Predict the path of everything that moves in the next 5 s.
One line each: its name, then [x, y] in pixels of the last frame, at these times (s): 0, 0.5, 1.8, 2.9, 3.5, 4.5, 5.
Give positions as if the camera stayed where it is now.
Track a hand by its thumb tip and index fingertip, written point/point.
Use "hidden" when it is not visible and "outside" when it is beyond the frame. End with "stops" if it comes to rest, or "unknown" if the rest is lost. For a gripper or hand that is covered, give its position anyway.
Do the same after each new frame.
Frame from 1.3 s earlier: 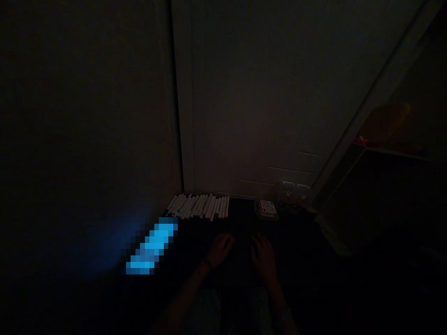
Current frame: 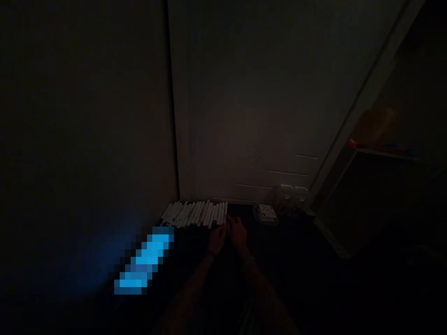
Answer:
white marker pen: [226, 213] [226, 213] [232, 214] [231, 215] [234, 215] [228, 223] [226, 225]
left hand: [227, 227]/[229, 229] [222, 228]/[223, 228] [225, 230]/[227, 230] [226, 231]/[227, 231] [226, 230]/[227, 230] [212, 224]/[211, 218] [213, 224]/[215, 225]
right hand: [230, 224]/[228, 217] [233, 226]/[229, 220] [232, 225]/[230, 222] [234, 225]/[234, 221] [243, 221]/[239, 218] [247, 220]/[243, 217] [245, 222]/[239, 223]

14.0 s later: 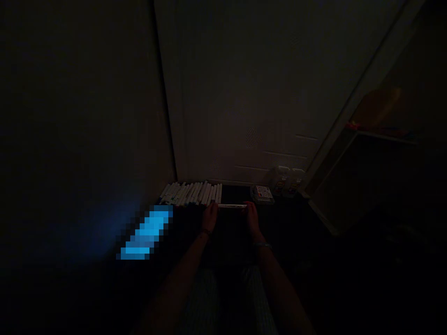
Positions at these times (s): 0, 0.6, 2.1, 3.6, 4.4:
white marker pen: [232, 206] [233, 205] [233, 205] [234, 207] [249, 201]
left hand: [218, 205]/[219, 210] [218, 204]/[220, 209] [217, 204]/[221, 212] [222, 207]/[223, 207] [234, 215]/[233, 216]

